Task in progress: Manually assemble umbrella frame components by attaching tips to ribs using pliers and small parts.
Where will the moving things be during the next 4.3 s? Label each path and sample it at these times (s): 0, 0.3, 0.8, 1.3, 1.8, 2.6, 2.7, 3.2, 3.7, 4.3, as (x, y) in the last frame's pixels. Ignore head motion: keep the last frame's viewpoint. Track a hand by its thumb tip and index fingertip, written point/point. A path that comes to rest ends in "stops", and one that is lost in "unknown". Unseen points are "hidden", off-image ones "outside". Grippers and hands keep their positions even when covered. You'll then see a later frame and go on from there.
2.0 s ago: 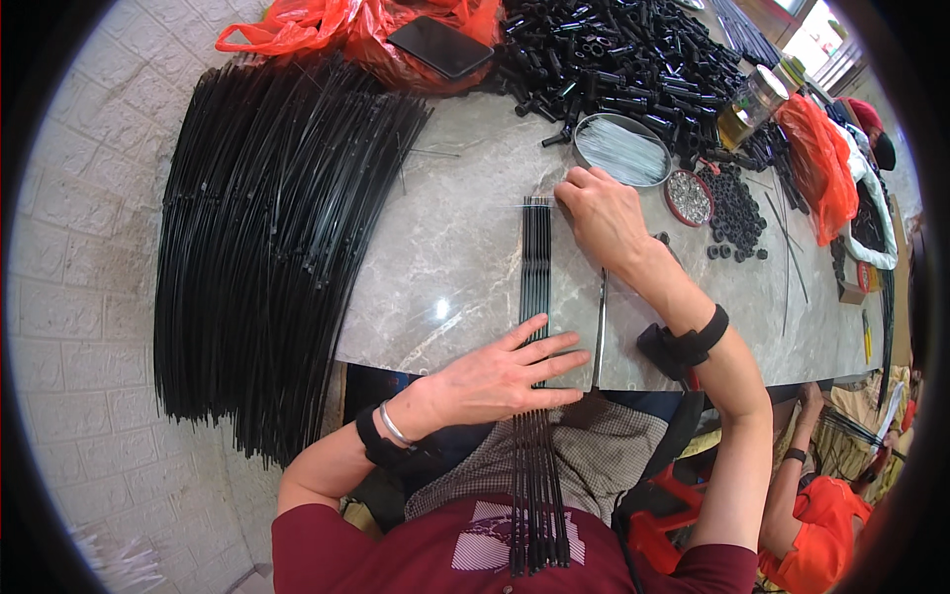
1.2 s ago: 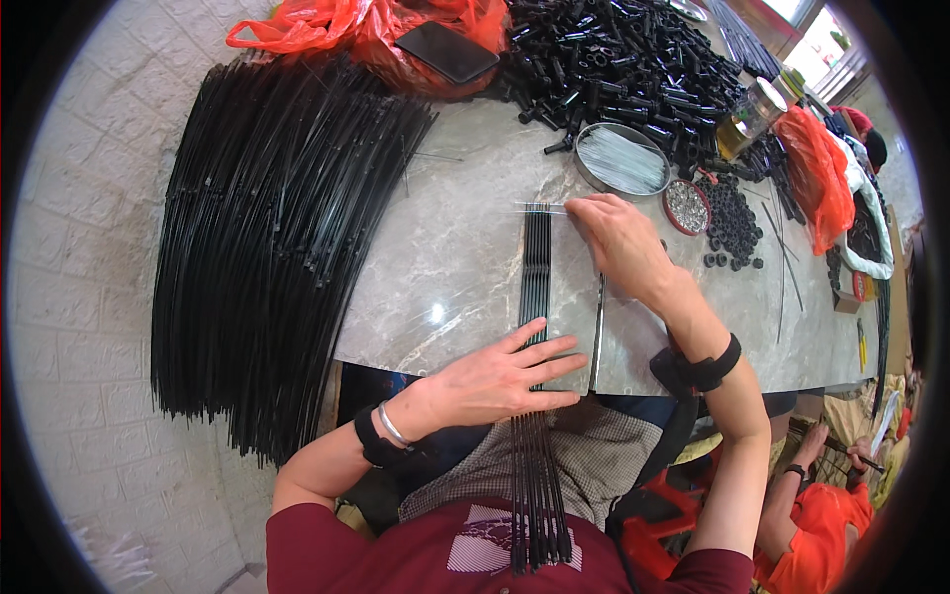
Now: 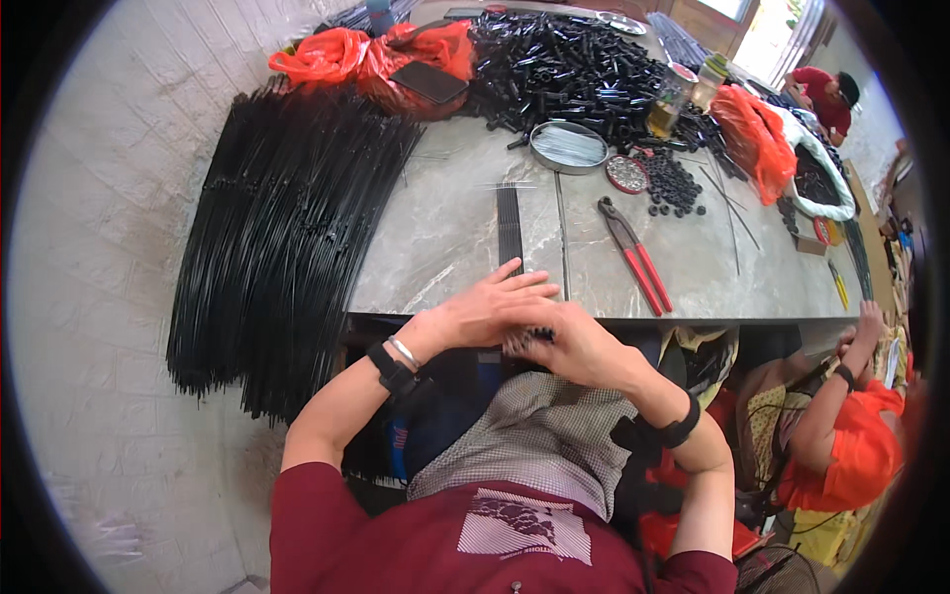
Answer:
bundle of black umbrella ribs: (517, 290) (509, 282) (509, 283) (506, 290) (500, 299) (500, 295) (499, 298) (510, 311) stops
left hand: (526, 339)/(557, 303) (519, 321)/(543, 293) (528, 340)/(556, 302) (523, 356)/(544, 341) (510, 370)/(563, 357) (509, 379)/(559, 365) (511, 380)/(558, 368) (519, 383)/(560, 370) (527, 376)/(562, 361) (503, 390)/(562, 370)
right hand: (512, 356)/(493, 319) (508, 349)/(488, 331) (510, 350)/(496, 332) (512, 361)/(497, 330) (547, 200)/(547, 187) (536, 199)/(531, 190) (531, 198)/(528, 189) (490, 216)/(523, 196) (495, 216)/(540, 202) (496, 213)/(547, 203)

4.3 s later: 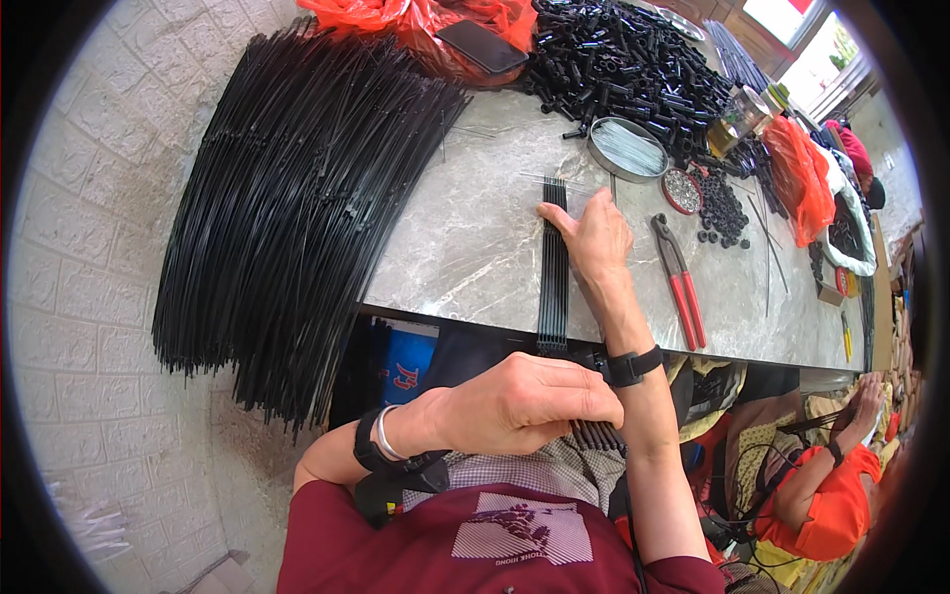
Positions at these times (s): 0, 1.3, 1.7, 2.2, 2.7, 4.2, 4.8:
bundle of black umbrella ribs: (552, 330) (557, 335) (558, 332) (571, 330) (573, 330) (594, 311) (595, 315)
thin silver wire: hidden hidden hidden hidden (614, 152) (671, 379) (662, 378)
left hand: (543, 425)/(614, 419) (556, 424)/(616, 425) (560, 415)/(618, 420) (569, 403)/(613, 405) (582, 414)/(611, 407) (616, 362)/(635, 355) (619, 368)/(642, 350)
right hand: (542, 208)/(596, 207) (551, 211)/(595, 208) (552, 211)/(596, 207) (624, 161)/(628, 147) (623, 149)/(624, 150) (692, 388)/(694, 384) (687, 391)/(688, 383)

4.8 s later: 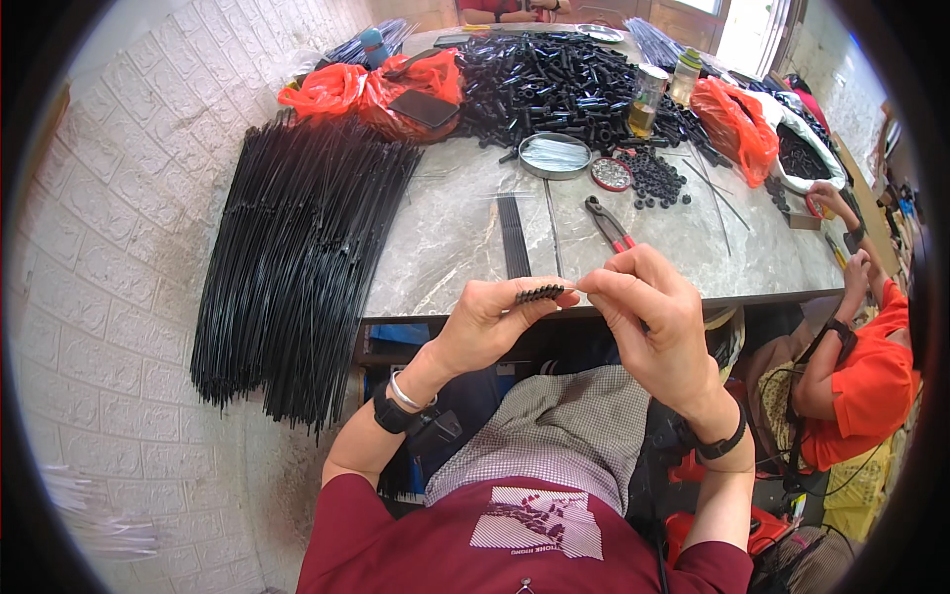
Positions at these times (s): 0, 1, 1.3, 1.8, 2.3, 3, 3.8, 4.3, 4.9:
bundle of black umbrella ribs: (518, 267) (517, 265) (517, 265) (512, 259) (511, 265) (565, 357) (614, 372) (616, 426) (388, 376)
thin silver wire: (570, 288) (553, 282) (546, 282) (526, 288) (589, 383) (645, 476) (765, 507) (745, 539) hidden
left hand: (552, 306)/(568, 286) (553, 311)/(572, 280) (552, 309)/(567, 278) (553, 307)/(564, 287) (554, 329)/(565, 300) (556, 351)/(562, 340) (526, 343)/(558, 347) (510, 328)/(536, 323) (326, 354)/(324, 302)
right hand: (602, 297)/(591, 284) (591, 286)/(575, 272) (581, 290)/(563, 270) (550, 298)/(528, 270) (559, 317)/(524, 287) (618, 309)/(607, 265) (560, 364)/(553, 317) (589, 449)/(577, 418) (494, 442)/(491, 419)

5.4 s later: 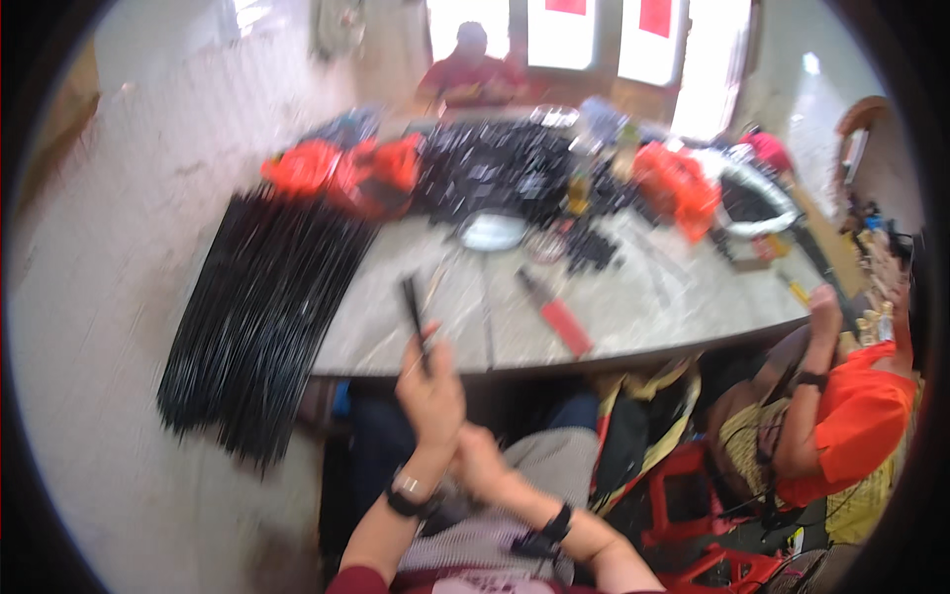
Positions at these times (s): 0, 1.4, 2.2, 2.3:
bundle of black umbrella ribs: (430, 379) (492, 385) (459, 400) (463, 406)
left hand: (443, 345)/(437, 327) (500, 361)/(515, 357) (466, 340)/(484, 350) (467, 343)/(482, 352)
right hand: (441, 444)/(435, 428) (474, 445)/(467, 448) (505, 283)/(475, 296) (509, 293)/(479, 311)

